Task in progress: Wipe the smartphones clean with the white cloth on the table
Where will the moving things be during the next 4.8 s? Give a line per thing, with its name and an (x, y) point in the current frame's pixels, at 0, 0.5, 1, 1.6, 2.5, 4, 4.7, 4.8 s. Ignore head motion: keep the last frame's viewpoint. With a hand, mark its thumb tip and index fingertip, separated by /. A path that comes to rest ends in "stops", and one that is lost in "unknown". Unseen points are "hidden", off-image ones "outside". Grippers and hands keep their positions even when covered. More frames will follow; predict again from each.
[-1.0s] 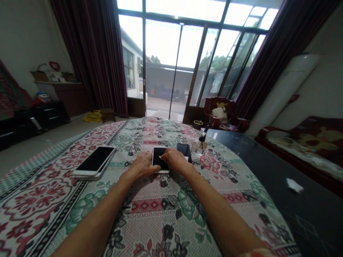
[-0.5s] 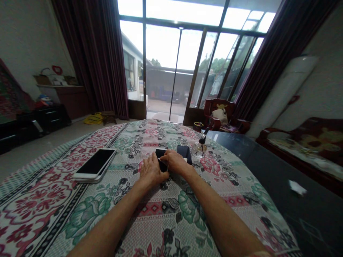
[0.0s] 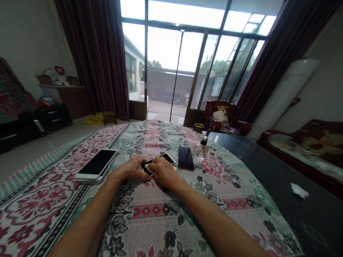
white smartphone: (159, 161) (156, 165) (149, 166) (153, 163) (146, 160) (149, 158) stops
white cloth: (147, 166) (188, 165) (152, 160) (156, 160) hidden (166, 160) stops
left hand: (149, 179)/(147, 168) (148, 178)/(148, 168) (144, 176)/(146, 168) (156, 172)/(151, 162) (146, 167)/(152, 159) (151, 164)/(158, 156) stops
right hand: (151, 169)/(150, 171) (170, 159)/(167, 161) (154, 163)/(152, 164) (157, 163)/(156, 165) (169, 152)/(164, 148) (165, 149)/(161, 147) stops

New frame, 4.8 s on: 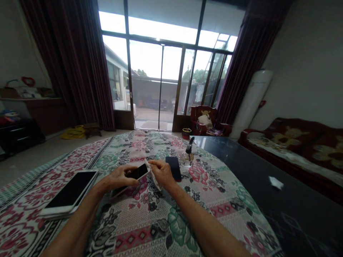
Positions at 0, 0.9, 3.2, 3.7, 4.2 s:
white smartphone: (135, 175) (132, 176) (127, 189) stops
white cloth: (154, 176) (154, 178) (153, 182) (143, 182) (139, 172)
left hand: (137, 182)/(144, 172) (135, 182)/(140, 175) (130, 179)/(130, 181) (130, 183)/(133, 181) (128, 182)/(131, 178)
right hand: (151, 165)/(147, 163) (149, 167)/(145, 166) (149, 171)/(145, 170) (148, 182)/(142, 186) (141, 172)/(136, 175)

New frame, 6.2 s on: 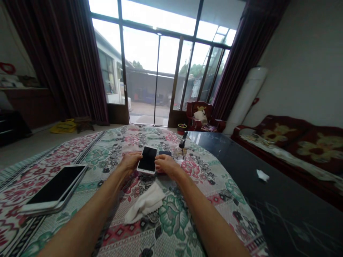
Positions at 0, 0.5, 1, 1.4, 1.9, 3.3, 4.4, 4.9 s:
white smartphone: (147, 160) (163, 161) stops
white smartphone: (56, 187) (56, 187) (56, 187) (56, 187) (69, 180) (133, 173) (132, 177) (133, 176)
white cloth: (146, 202) (146, 202) (146, 202) (146, 202) (146, 202) (146, 202) (142, 203) (130, 183)
left hand: (144, 159)/(146, 155) (160, 161)/(160, 161) unknown
right hand: (154, 163)/(154, 159) (171, 161)/(169, 162) (172, 161)/(171, 165) (168, 162)/(169, 164) (106, 186)/(95, 187) unknown

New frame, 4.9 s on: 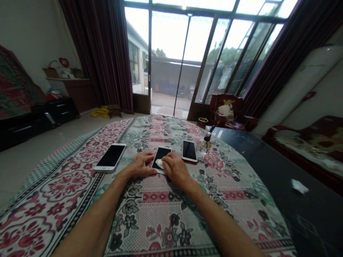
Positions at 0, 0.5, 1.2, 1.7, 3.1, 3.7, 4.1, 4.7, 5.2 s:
white cloth: (160, 163) (158, 162) (158, 148) (156, 164) (157, 160) (158, 154) (162, 146) (162, 165) (168, 151)
right hand: (164, 162)/(162, 163) (160, 161)/(160, 164) (160, 148)/(160, 151) (158, 164)/(157, 167) (159, 160)/(156, 160) (160, 154)/(158, 155) (163, 145)/(163, 148) (164, 165)/(164, 169) (169, 150)/(169, 152)

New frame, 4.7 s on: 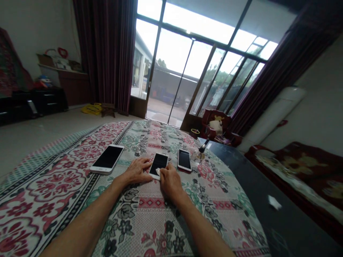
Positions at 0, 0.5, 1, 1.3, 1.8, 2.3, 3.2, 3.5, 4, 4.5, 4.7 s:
white cloth: (159, 171) (164, 157) (161, 155) (156, 159) (157, 155) (152, 169) (157, 177) (152, 175) (162, 180) (162, 175) (163, 165)
right hand: (162, 172)/(160, 175) (166, 157)/(165, 159) (163, 154)/(162, 157) (159, 157)/(157, 159) (159, 154)/(158, 158) (154, 170)/(153, 173) (160, 176)/(155, 178) (157, 174)/(153, 177) (165, 177)/(159, 181) (167, 173)/(160, 175) (166, 165)/(164, 168)

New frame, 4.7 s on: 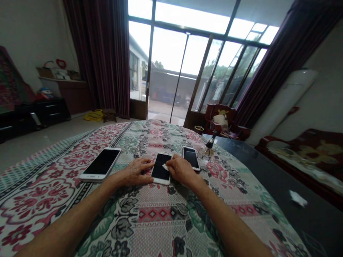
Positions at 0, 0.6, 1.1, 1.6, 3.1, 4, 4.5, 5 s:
white cloth: (165, 166) (166, 161) (161, 153) hidden (156, 156) (155, 168) (155, 176) (162, 165)
right hand: (169, 166)/(167, 169) (169, 160)/(169, 163) (163, 152)/(163, 155) (167, 153)/(165, 156) (158, 155)/(158, 159) (159, 152)/(160, 154) (158, 176)/(155, 179) (164, 165)/(162, 167)

